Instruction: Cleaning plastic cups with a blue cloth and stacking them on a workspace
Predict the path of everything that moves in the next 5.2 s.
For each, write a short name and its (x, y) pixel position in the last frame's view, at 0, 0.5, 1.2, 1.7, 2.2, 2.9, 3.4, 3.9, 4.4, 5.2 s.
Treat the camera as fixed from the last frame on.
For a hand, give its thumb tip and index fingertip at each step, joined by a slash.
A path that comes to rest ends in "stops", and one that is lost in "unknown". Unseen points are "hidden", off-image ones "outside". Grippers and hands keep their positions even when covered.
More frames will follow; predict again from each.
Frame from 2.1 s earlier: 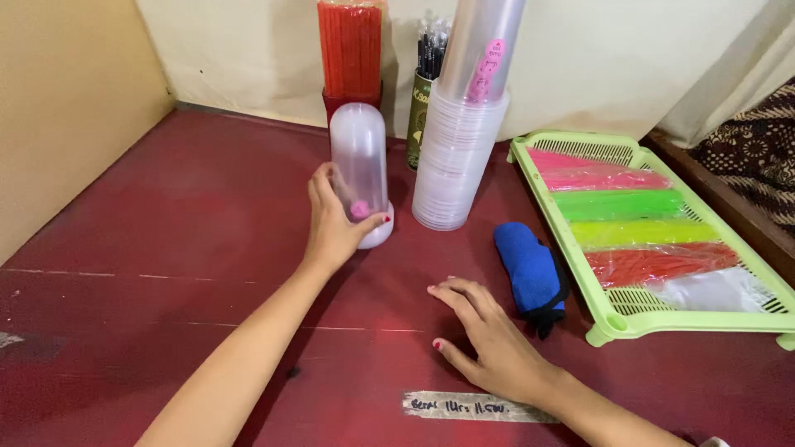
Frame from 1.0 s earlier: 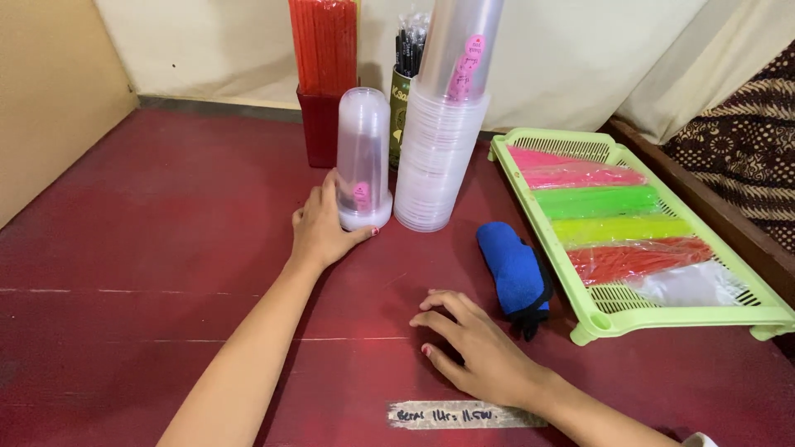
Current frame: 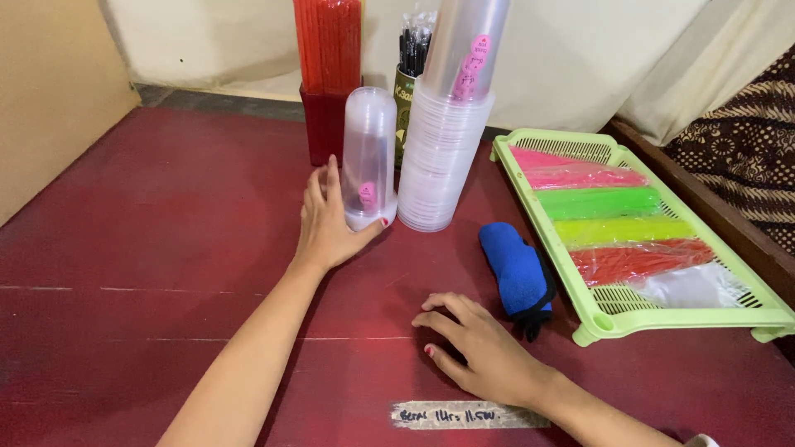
tall stack of clear cups with pink stickers: (466, 47) (466, 47) (480, 8) (481, 11) (482, 7) stops
left hand: (385, 223)/(331, 157) (441, 160)/(377, 92) (459, 118)/(418, 43) (461, 110)/(428, 54) (458, 111)/(427, 35) (456, 116)/(412, 61) (456, 115)/(412, 74) stops
right hand: (428, 347)/(413, 326) (497, 215)/(509, 171) (464, 118)/(496, 60) (466, 114)/(494, 71) (463, 111)/(493, 76) (460, 116)/(483, 65) (465, 110)/(483, 68) stops

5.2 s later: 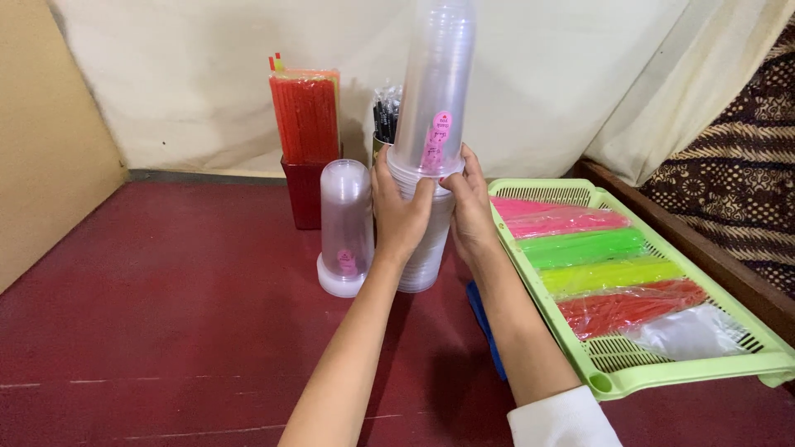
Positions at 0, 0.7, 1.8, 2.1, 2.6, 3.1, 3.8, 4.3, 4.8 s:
tall stack of clear cups with pink stickers: (435, 87) (444, 106) (452, 107) (448, 107) (448, 107) (452, 109) (452, 106) (450, 103) (461, 106)
single clear plastic cup: hidden (447, 94) (456, 96) (452, 96) (451, 96) (454, 97) (453, 95) (453, 92) (466, 91)
left hand: (429, 183)/(387, 146) (461, 195)/(403, 148) (473, 190)/(413, 154) (463, 194)/(413, 157) (468, 197)/(414, 158) (471, 203)/(418, 157) (469, 198)/(421, 156) (461, 199)/(419, 156) (477, 199)/(421, 152)
right hand: (440, 177)/(450, 139) (409, 117)/(456, 95) (452, 110)/(509, 42) (413, 122)/(476, 70) (440, 143)/(426, 102) (467, 137)/(417, 79) (425, 158)/(470, 83) (454, 171)/(432, 131) (427, 138)/(478, 92)

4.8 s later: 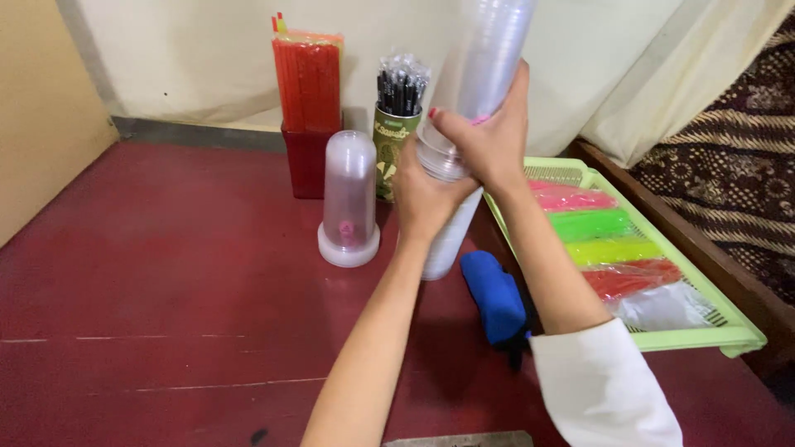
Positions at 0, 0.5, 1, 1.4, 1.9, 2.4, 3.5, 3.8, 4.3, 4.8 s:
tall stack of clear cups with pink stickers: (473, 79) (472, 82) (474, 117) stops
single clear plastic cup: (479, 65) (491, 15) (693, 113) (475, 271) (407, 302) (403, 298) (405, 309) (418, 298) (414, 311) (405, 297)
rolled blue cloth: (496, 300) (496, 300) (496, 300) (496, 300) (492, 288) (474, 306) (469, 279) (386, 367) (489, 275) (412, 360)
left hand: (482, 174)/(429, 124) (483, 175)/(423, 126) (460, 212)/(443, 154) (437, 364)/(376, 246) (380, 373)/(340, 299) (391, 366)/(342, 300) (401, 379)/(359, 312) (404, 390)/(352, 317) (408, 389)/(363, 317) (376, 367)/(350, 304)
right hand: (437, 111)/(490, 65) (479, 1)/outside (517, 199)/(629, 94) (454, 373)/(472, 239) (466, 310)/(490, 259) (479, 335)/(468, 293) (476, 307)/(472, 267) (406, 405)/(382, 373) (494, 306)/(490, 259) (429, 395)/(413, 361)

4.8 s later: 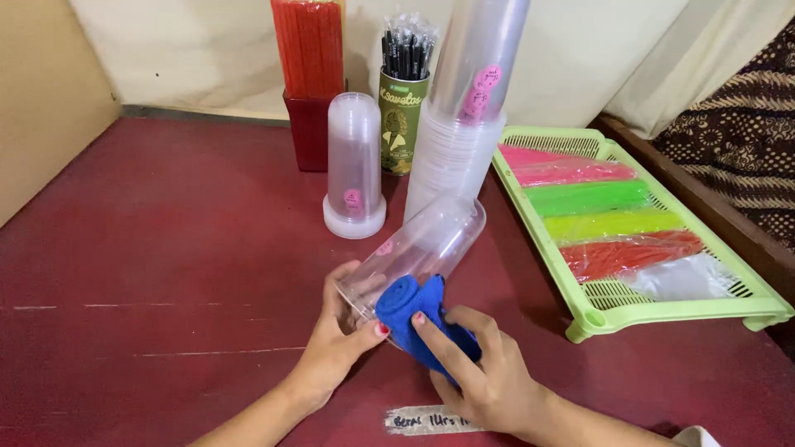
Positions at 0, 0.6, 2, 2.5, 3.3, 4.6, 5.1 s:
single clear plastic cup: (414, 260) (422, 254) (425, 278) (429, 261) (436, 276) (436, 267) (427, 265)
rolled blue cloth: (421, 322) (411, 343) (508, 236) (407, 336) (438, 293) (401, 335) (438, 290)
left hand: (384, 328)/(359, 268) (358, 307)/(382, 261) (417, 361)/(377, 274) (422, 364)/(366, 272) (404, 351)/(385, 275) (346, 267)/(389, 263) (412, 343)/(374, 265)
right hand: (438, 357)/(422, 321) (434, 378)/(420, 346) (513, 266)/(519, 217) (432, 380)/(410, 340) (455, 338)/(436, 286) (421, 367)/(395, 350) (452, 331)/(437, 286)

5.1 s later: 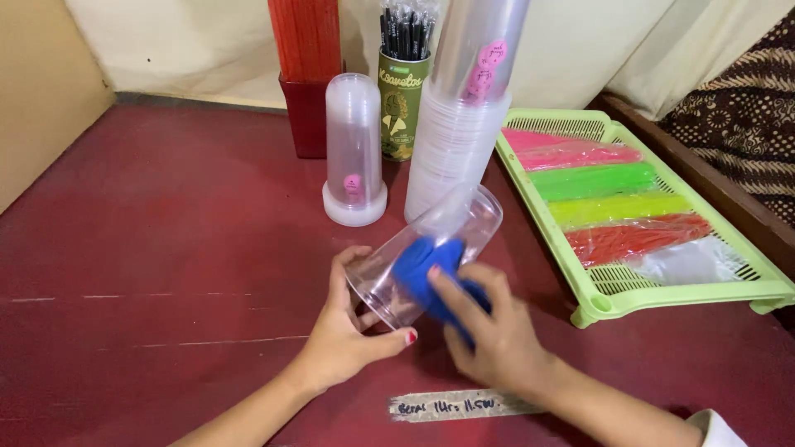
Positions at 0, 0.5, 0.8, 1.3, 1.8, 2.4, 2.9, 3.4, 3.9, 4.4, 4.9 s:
single clear plastic cup: (426, 255) (420, 261) (421, 266) (427, 261) (439, 266) (431, 270) (439, 274) (432, 278) (433, 269) (390, 243) (457, 287)
rolled blue cloth: (437, 281) (503, 228) (471, 251) (466, 261) (533, 249) (526, 258) (540, 246) (471, 270) (426, 324) (424, 317) (435, 347)
left hand: (411, 334)/(373, 256) (408, 335)/(368, 266) (413, 339)/(371, 261) (407, 338)/(361, 265) (406, 349)/(381, 260) (371, 292)/(366, 240) (409, 363)/(374, 265) (417, 359)/(381, 283) (419, 363)/(380, 271) (331, 264)/(364, 267) (396, 331)/(394, 270)
right hand: (452, 321)/(437, 276) (507, 261)/(510, 210) (479, 288)/(477, 235) (481, 294)/(470, 254) (535, 240)/(530, 211) (527, 256)/(519, 241) (540, 259)/(568, 206) (484, 302)/(485, 264) (445, 357)/(423, 338) (444, 345)/(408, 333) (438, 374)/(418, 368)

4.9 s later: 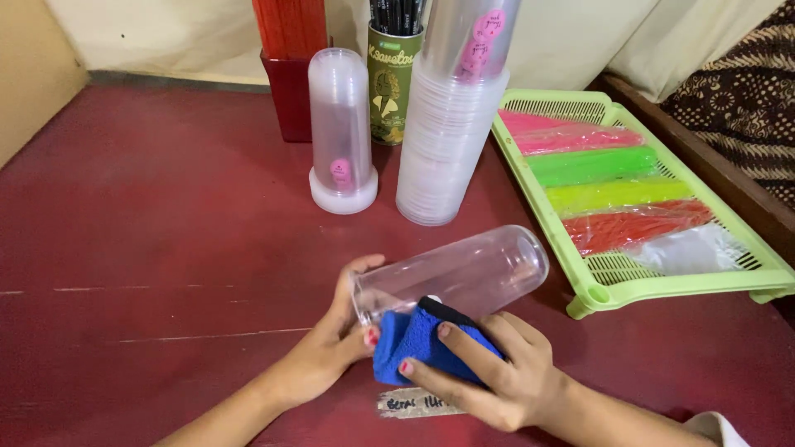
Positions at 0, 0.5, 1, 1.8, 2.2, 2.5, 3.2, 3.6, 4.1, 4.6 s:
single clear plastic cup: (450, 281) (423, 267) (423, 270) (416, 272) (407, 251) (419, 271) (438, 261) (429, 260) (437, 268) (430, 269)
rolled blue cloth: (426, 345) (474, 254) (526, 274) (495, 260) (419, 336) (487, 250) (445, 315) (484, 259) (472, 303) (474, 291)
left hand: (385, 329)/(384, 262) (407, 360)/(357, 239) (406, 352)/(342, 229) (417, 361)/(365, 267) (405, 365)/(349, 258) (417, 364)/(366, 273) (406, 359)/(388, 280) (400, 321)/(394, 274) (402, 348)/(385, 260) (408, 345)/(374, 243)
right hand: (429, 373)/(407, 368) (492, 277)/(474, 240) (531, 269)/(507, 219) (495, 294)/(503, 245) (434, 379)/(419, 329) (508, 268)/(488, 241) (459, 348)/(445, 302) (489, 293)/(493, 241) (484, 315)/(481, 274) (485, 302)/(485, 256)

